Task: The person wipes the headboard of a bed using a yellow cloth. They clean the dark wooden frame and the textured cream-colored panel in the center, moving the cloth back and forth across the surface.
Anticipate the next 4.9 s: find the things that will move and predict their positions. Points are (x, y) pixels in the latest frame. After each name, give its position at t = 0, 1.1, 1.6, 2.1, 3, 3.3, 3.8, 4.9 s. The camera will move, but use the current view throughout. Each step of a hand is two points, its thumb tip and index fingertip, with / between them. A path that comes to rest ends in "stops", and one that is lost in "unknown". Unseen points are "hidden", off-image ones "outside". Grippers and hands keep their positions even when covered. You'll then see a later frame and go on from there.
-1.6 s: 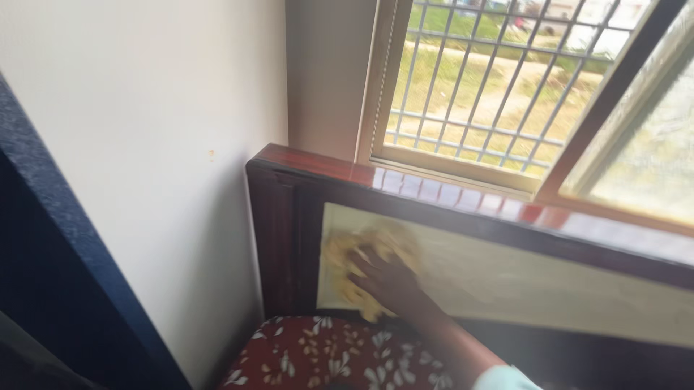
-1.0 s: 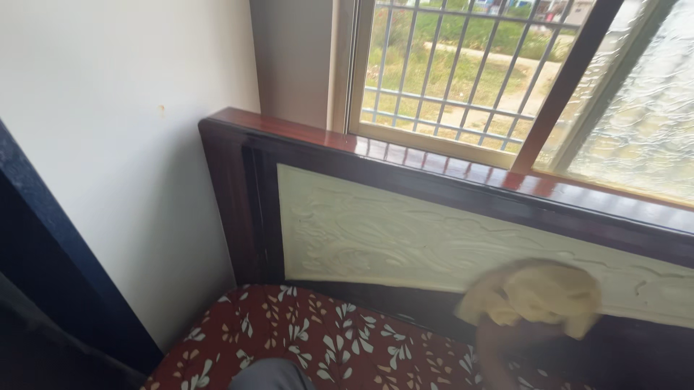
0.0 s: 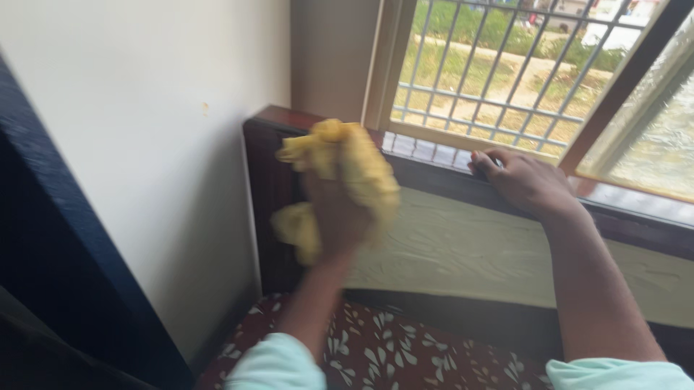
yellow cloth: (342, 179) (418, 252) (370, 240) (387, 244) (255, 229) (350, 229) (265, 240) (291, 235)
left hand: (374, 181)/(335, 139) (413, 247)/(403, 220) (387, 233)/(370, 213) (388, 220)/(376, 201) (264, 246)/(249, 227) (356, 234)/(359, 206) (262, 229)/(232, 238) (281, 236)/(262, 219)
right hand: (476, 158)/(479, 165) (491, 163)/(488, 175) (490, 163)/(489, 167) (458, 240)/(423, 231) (444, 145)/(452, 141) (448, 152)/(452, 158) (446, 155)/(454, 157) (444, 159)/(449, 161)

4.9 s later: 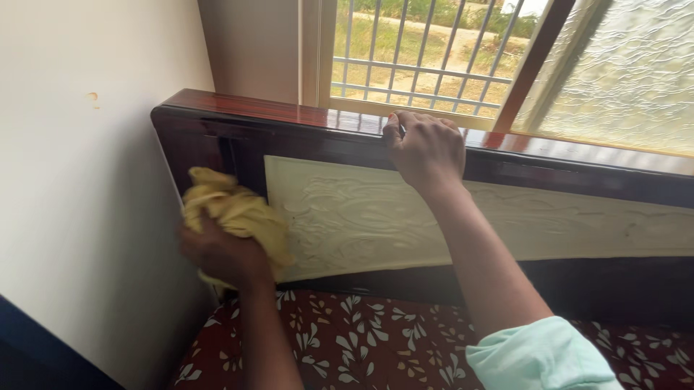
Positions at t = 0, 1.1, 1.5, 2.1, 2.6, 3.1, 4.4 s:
yellow cloth: (236, 220) (272, 276) (256, 220) (295, 296) (322, 282) (382, 262) (182, 201)
left hand: (225, 223)/(199, 206) (255, 256)/(219, 259) (250, 227)/(218, 211) (293, 271)/(280, 257) (332, 273)/(339, 234) (375, 271)/(384, 234) (210, 195)/(155, 193)
right hand: (392, 117)/(397, 120) (398, 117)/(401, 124) (399, 118)/(401, 121) (362, 173)/(372, 130) (316, 303)/(313, 269) (420, 234)/(375, 228) (360, 155)/(364, 145)

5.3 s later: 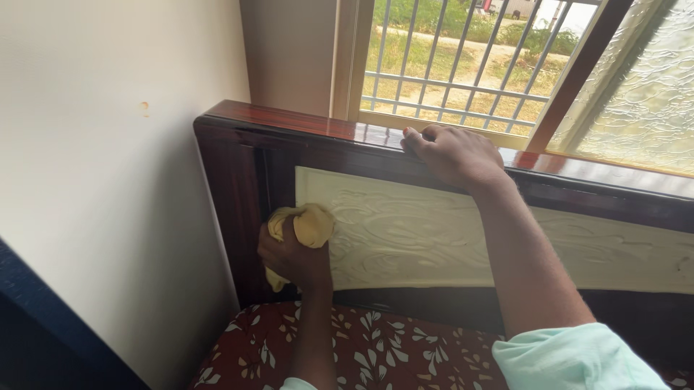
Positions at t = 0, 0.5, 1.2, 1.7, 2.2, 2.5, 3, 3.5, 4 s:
yellow cloth: (298, 233) (295, 204) (348, 210) (368, 219) (394, 246) (321, 230) (387, 253) (370, 259) (367, 261)
left hand: (319, 223)/(291, 212) (307, 214)/(282, 192) (365, 225)/(360, 198) (381, 232)/(386, 213) (402, 259)/(413, 233) (339, 233)/(323, 220) (402, 276)/(380, 237) (385, 276)/(341, 240) (380, 278)/(336, 243)

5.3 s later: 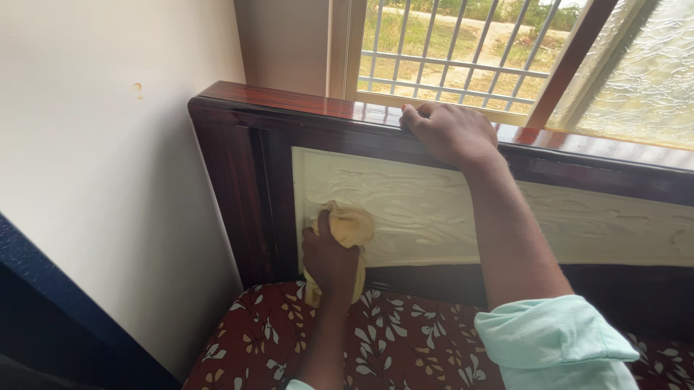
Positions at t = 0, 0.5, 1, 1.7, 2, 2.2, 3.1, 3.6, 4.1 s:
yellow cloth: (342, 236) (361, 235) (359, 236) (312, 202) (328, 219) (303, 218) (262, 197) (261, 187) (316, 236)
left hand: (354, 247)/(323, 210) (368, 250)/(332, 211) (371, 252)/(326, 214) (329, 219)/(285, 174) (331, 235)/(300, 185) (309, 231)/(279, 187) (281, 208)/(228, 199) (294, 195)/(235, 191) (341, 233)/(288, 223)

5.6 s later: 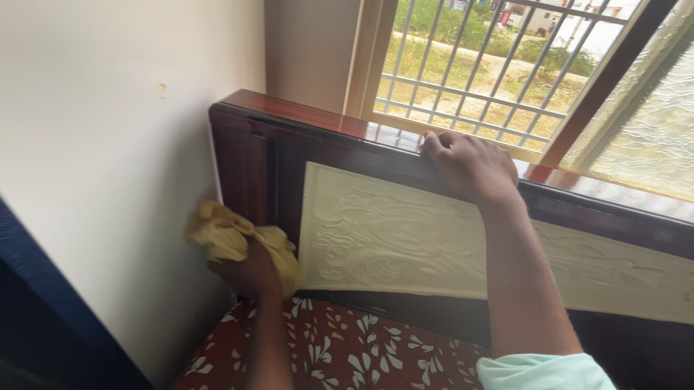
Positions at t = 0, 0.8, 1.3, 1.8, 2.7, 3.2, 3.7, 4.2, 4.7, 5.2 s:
yellow cloth: (244, 244) (316, 233) (242, 226) (288, 211) (269, 239) (303, 212) (272, 246) (287, 239) (281, 276) (261, 211)
left hand: (253, 228)/(212, 247) (327, 243)/(289, 223) (261, 226)/(212, 231) (300, 218)/(258, 205) (287, 235)/(232, 238) (308, 217)/(272, 201) (283, 231)/(246, 229) (299, 232)/(250, 225) (288, 260)/(247, 248) (281, 212)/(227, 198)

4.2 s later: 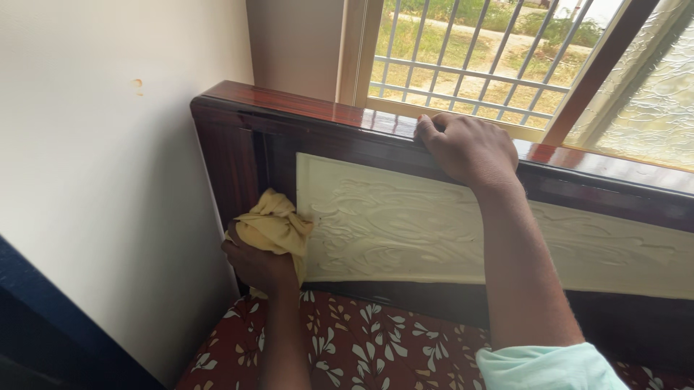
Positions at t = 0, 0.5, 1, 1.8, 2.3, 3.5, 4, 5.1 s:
yellow cloth: (273, 231) (272, 268) (243, 204) (290, 219) (246, 234) (317, 236) (316, 219) (247, 260)
left hand: (285, 223)/(233, 219) (279, 251)/(236, 241) (264, 204)/(206, 192) (322, 230)/(301, 190) (248, 222)/(218, 214) (342, 240)/(284, 221) (342, 231)/(304, 198) (255, 242)/(223, 248)

